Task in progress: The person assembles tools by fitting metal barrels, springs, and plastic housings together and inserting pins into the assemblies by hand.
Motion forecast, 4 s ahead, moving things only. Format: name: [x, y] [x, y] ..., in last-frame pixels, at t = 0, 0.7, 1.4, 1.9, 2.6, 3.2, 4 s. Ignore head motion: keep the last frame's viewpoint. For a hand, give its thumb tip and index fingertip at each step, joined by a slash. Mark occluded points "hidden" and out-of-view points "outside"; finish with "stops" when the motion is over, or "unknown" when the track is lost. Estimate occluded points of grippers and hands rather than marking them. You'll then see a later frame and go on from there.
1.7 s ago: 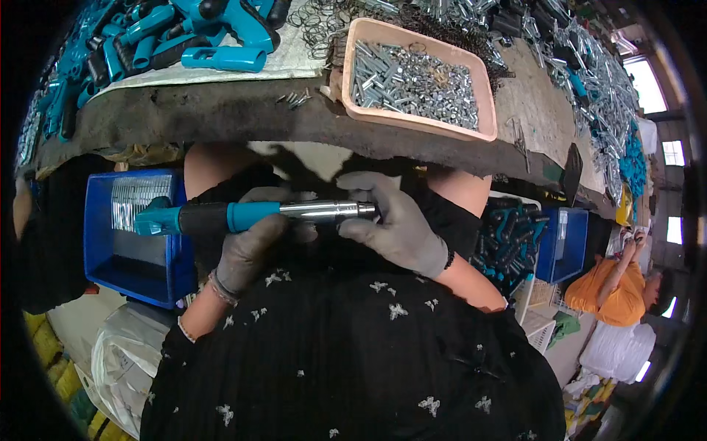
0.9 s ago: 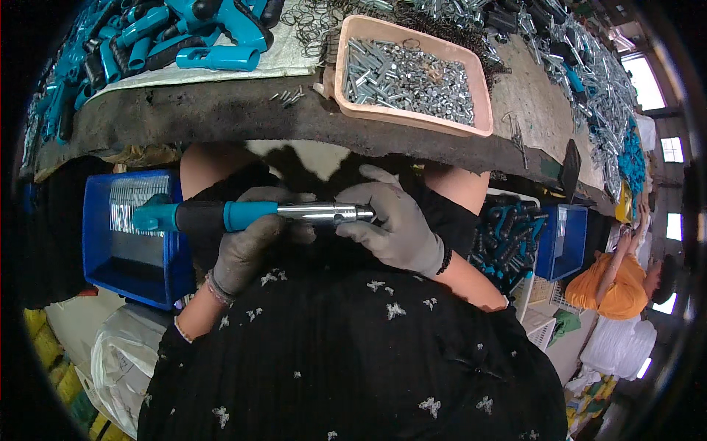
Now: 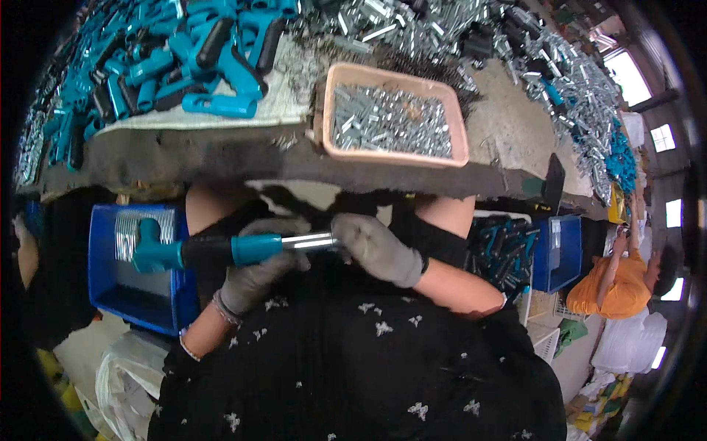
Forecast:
teal and black tool with chrome barrel: [237, 250] [221, 245] [364, 237] [362, 231] [353, 239] [355, 245] [358, 251]
left hand: [288, 252]/[290, 231] [306, 269]/[299, 242] [307, 227]/[320, 205] [298, 205]/[291, 185] [322, 229]/[328, 204] [335, 234]/[333, 229] [314, 246]/[312, 226]
right hand: [336, 226]/[339, 251] [319, 278]/[342, 249] [411, 232]/[387, 233] [378, 233]/[385, 227] [360, 251]/[365, 231] [333, 252]/[337, 244] [415, 294]/[414, 271]

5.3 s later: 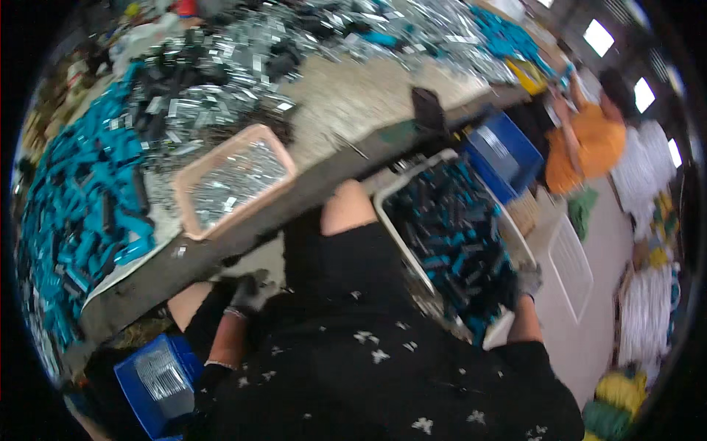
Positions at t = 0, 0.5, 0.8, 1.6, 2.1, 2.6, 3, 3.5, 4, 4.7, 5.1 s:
slotted chrome barrel: hidden hidden hidden hidden [215, 266] [227, 270] [259, 297] [247, 283] [242, 289] [154, 359] [162, 350]
short chrome tube: hidden hidden hidden hidden [250, 250] [266, 235] [264, 285] hidden hidden hidden hidden
left hand: [262, 279]/[264, 273] [217, 273]/[208, 252] [159, 261]/[148, 247] [163, 257]/[149, 242] [198, 270]/[232, 274] [244, 288]/[240, 269] [275, 306]/[260, 288] [262, 299]/[244, 261] [244, 305]/[244, 301] [168, 366]/[149, 353] [176, 360]/[175, 364]
right hand: [518, 266]/[523, 264] [302, 110]/[299, 96] [292, 84]/[282, 83] [274, 52]/[285, 50] [244, 246]/[219, 242] [264, 249]/[257, 224] [276, 291]/[253, 283] [222, 246]/[230, 233] [245, 168]/[246, 146] [228, 302]/[208, 273] [270, 281]/[260, 272]

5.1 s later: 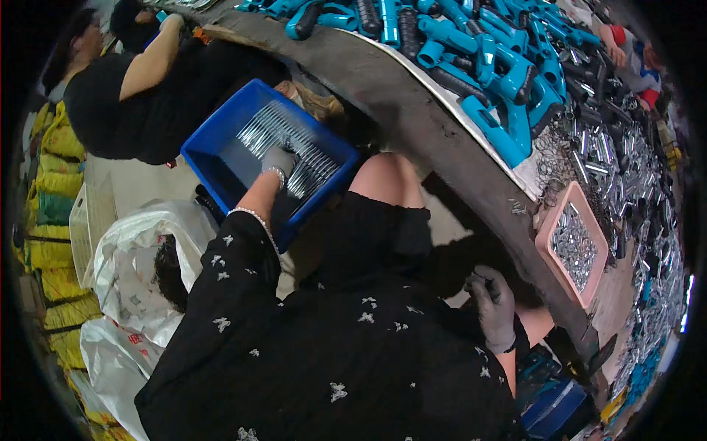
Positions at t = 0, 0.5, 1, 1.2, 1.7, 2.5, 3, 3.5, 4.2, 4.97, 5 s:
slotted chrome barrel: [330, 162] [365, 182] [403, 205] [460, 245] [440, 273] [413, 243] [426, 256] [421, 256] [425, 262] [434, 249] [434, 250]
thin metal plunger rod: hidden hidden [412, 234] [454, 275] [473, 315] [455, 276] [469, 278] [445, 281] [452, 291] [458, 282] [460, 284]
left hand: [294, 155]/[287, 155] [297, 155]/[291, 152] [394, 233]/[390, 229] [438, 274]/[437, 269] [426, 273]/[444, 256] [395, 249]/[407, 245] [405, 260]/[415, 261] [406, 262]/[415, 258] [420, 264]/[428, 265] [424, 259]/[436, 259] [425, 260]/[436, 260]
right hand: [474, 285]/[476, 269] [461, 291]/[461, 281] [446, 283]/[455, 254] [453, 281]/[453, 272] [480, 324]/[478, 321] [465, 284]/[461, 280] [481, 287]/[474, 286] [459, 286]/[456, 286] [467, 295]/[463, 297] [472, 290]/[464, 288] [473, 290]/[464, 288]

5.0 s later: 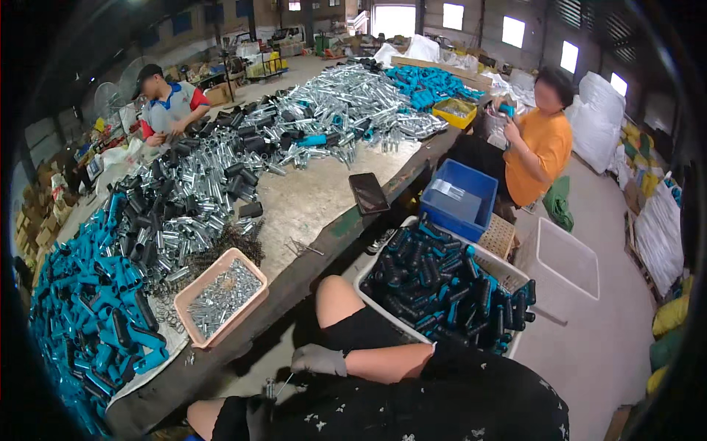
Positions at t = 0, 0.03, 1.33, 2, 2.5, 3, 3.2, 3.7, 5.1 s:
slotted chrome barrel: [270, 390] [271, 391] [279, 398] [279, 400] [289, 391] hidden hidden hidden hidden
right hand: [293, 369]/[297, 372] [293, 368]/[297, 371] [296, 365]/[298, 366] [299, 365]/[301, 367] [308, 363]/[309, 365] [293, 368]/[295, 368] stops

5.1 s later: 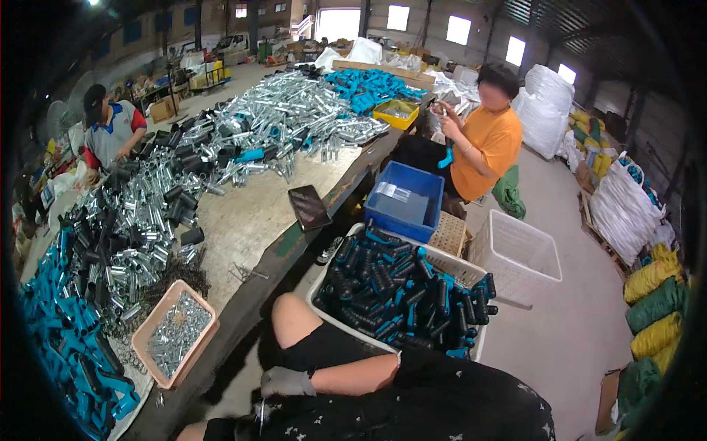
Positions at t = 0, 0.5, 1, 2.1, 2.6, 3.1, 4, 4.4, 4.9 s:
slotted chrome barrel: hidden hidden hidden [263, 419] [262, 418] [259, 419] [231, 436] outside [241, 440]
thin metal plunger rod: [263, 405] [262, 405] [261, 409] [264, 410] [270, 407] [263, 407] [251, 385] [237, 412] [240, 411]
right hand: [267, 397]/[267, 396] [266, 397]/[270, 397] [265, 402]/[264, 402] [267, 400]/[268, 398] [271, 395]/[273, 393] [269, 397]/[271, 397] [253, 375]/[251, 370] [234, 405]/[233, 398] [244, 420]/[242, 414]

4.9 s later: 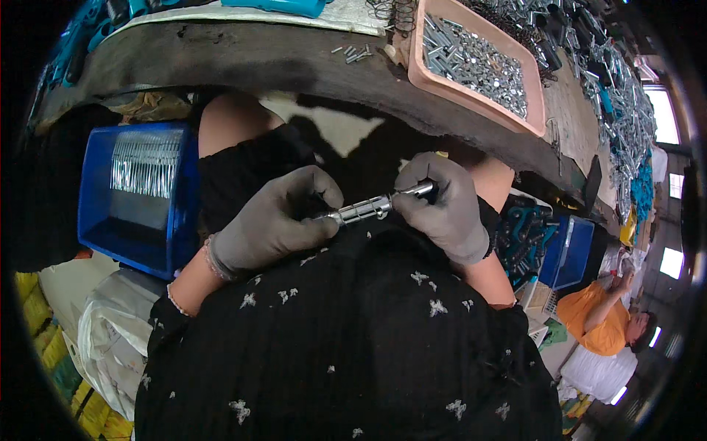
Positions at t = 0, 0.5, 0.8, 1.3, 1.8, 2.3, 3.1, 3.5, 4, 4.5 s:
slotted chrome barrel: [358, 211] [362, 202] [352, 202] [313, 182] [292, 197] [325, 221] [309, 219] hidden hidden hidden
thin metal plunger rod: [409, 192] [396, 189] [385, 190] [343, 153] [325, 176] hidden hidden hidden hidden hidden
teal slotted plastic sleeve: [276, 4] [276, 4] [276, 4] outside [397, 188] [392, 200] [369, 213] [353, 200] [348, 162] [343, 163]
left hand: [338, 228]/[336, 208] [338, 222]/[337, 203] [330, 220]/[329, 201] [288, 212]/[296, 192] [264, 209]/[268, 198] [311, 220]/[312, 211] [324, 195]/[337, 184] [346, 216]/[361, 182] [339, 189]/[351, 182] [334, 192]/[344, 185]
right hand: [397, 203]/[403, 194] [403, 187]/[401, 179] [390, 186]/[387, 173] outside [423, 192]/[425, 155] [409, 201]/[407, 180] [385, 213]/[389, 200] [360, 191]/[366, 167] [426, 63]/[433, 56] [461, 69]/[451, 62]

